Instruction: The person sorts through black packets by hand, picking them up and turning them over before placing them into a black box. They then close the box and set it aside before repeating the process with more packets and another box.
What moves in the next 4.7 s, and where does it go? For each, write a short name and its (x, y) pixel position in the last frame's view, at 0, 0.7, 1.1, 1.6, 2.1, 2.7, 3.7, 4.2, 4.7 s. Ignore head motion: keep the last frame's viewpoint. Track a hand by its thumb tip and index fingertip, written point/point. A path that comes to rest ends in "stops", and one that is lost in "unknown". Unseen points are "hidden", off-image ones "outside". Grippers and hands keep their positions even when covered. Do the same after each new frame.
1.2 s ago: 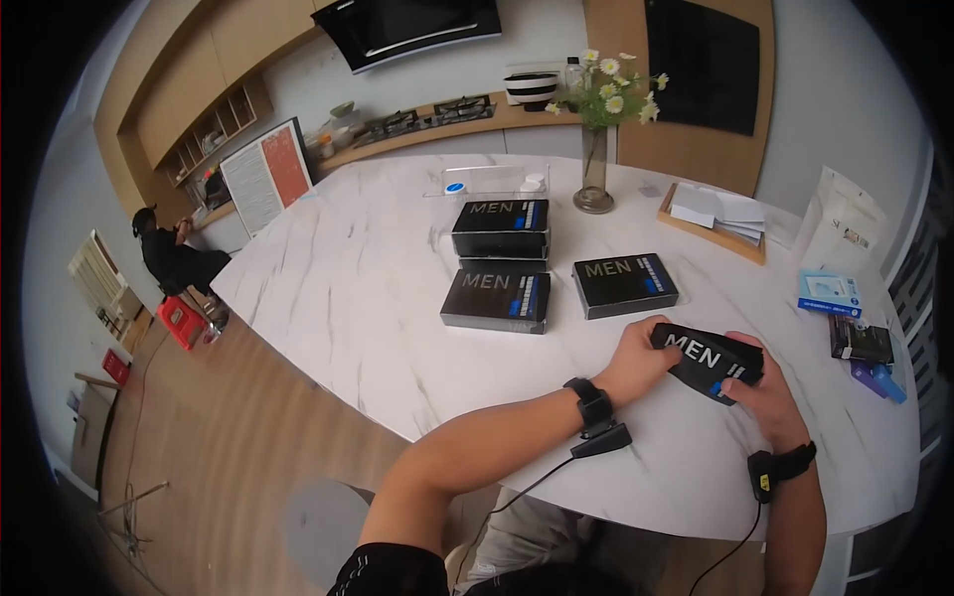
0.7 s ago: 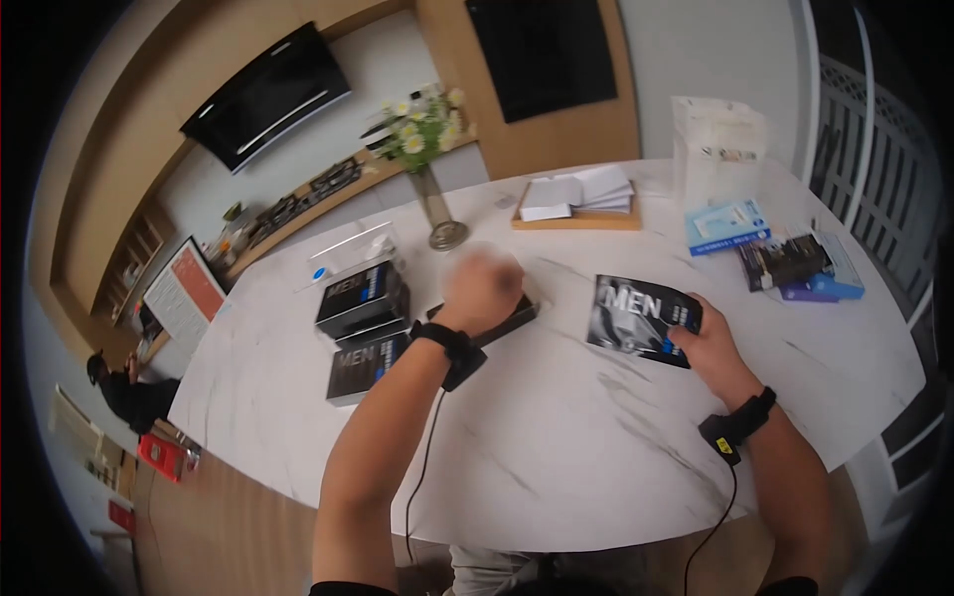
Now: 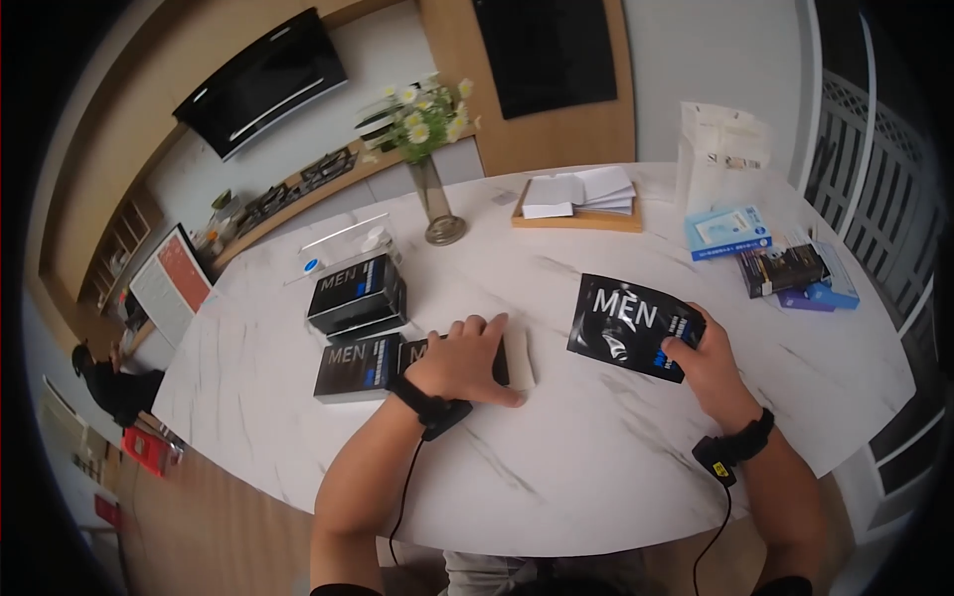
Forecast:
black MEN foil packet: (634, 328) (600, 326) (598, 365) (622, 318) hidden hidden hidden hidden hidden
black MEN box: (455, 365) (483, 329) (511, 363) (552, 350) (530, 327) (554, 358) (567, 374) (560, 364) (552, 369)
left hand: (515, 408)/(495, 321) (535, 381)/(518, 264) (562, 426)/(583, 311) (567, 395)/(554, 291) (580, 372)/(460, 283) (517, 344)/(503, 318) (526, 363)/(535, 344) (532, 354)/(516, 304) (551, 424)/(515, 340)
right hand: (664, 343)/(661, 310) (632, 343)/(630, 312) (616, 373)/(606, 342) (614, 337)/(629, 300) (569, 372)/(594, 322) (592, 356)/(615, 317) (604, 358)/(603, 338) (594, 369)/(596, 326) (603, 351)/(616, 363)

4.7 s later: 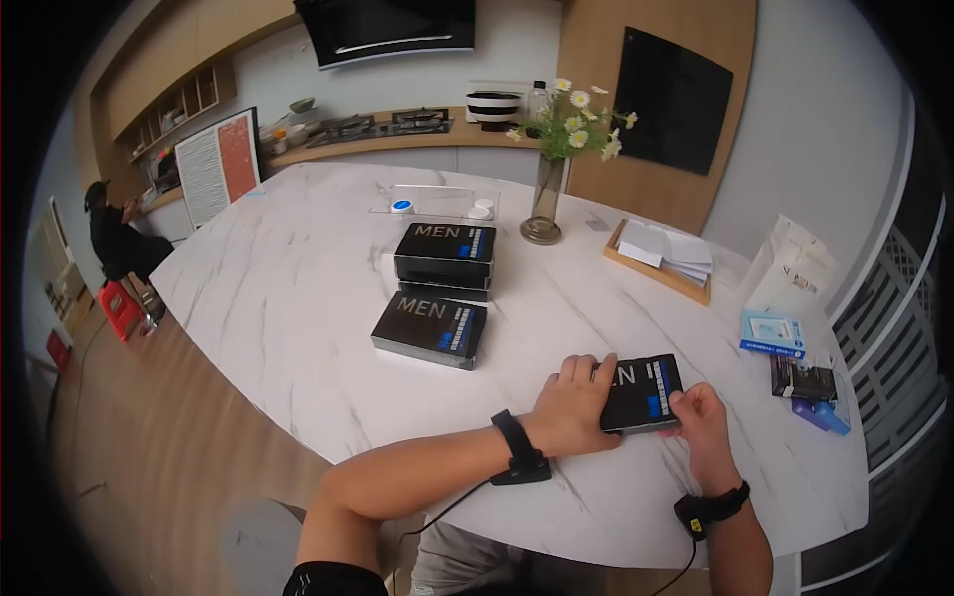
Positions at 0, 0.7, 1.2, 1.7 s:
black MEN box: (629, 393) (442, 315) (435, 318) (488, 329)
black MEN box: (429, 328) (429, 328) (419, 355) (470, 372)
black MEN box: (446, 249) (446, 249) (447, 248) (503, 266)
left hand: (614, 440)/(609, 357) (395, 344)/(421, 270) (401, 242)/(424, 252) (463, 273)/(473, 268)
right hand: (676, 393)/(680, 405) (653, 414)/(650, 424) (526, 327)/(546, 320) (530, 298)/(539, 286)

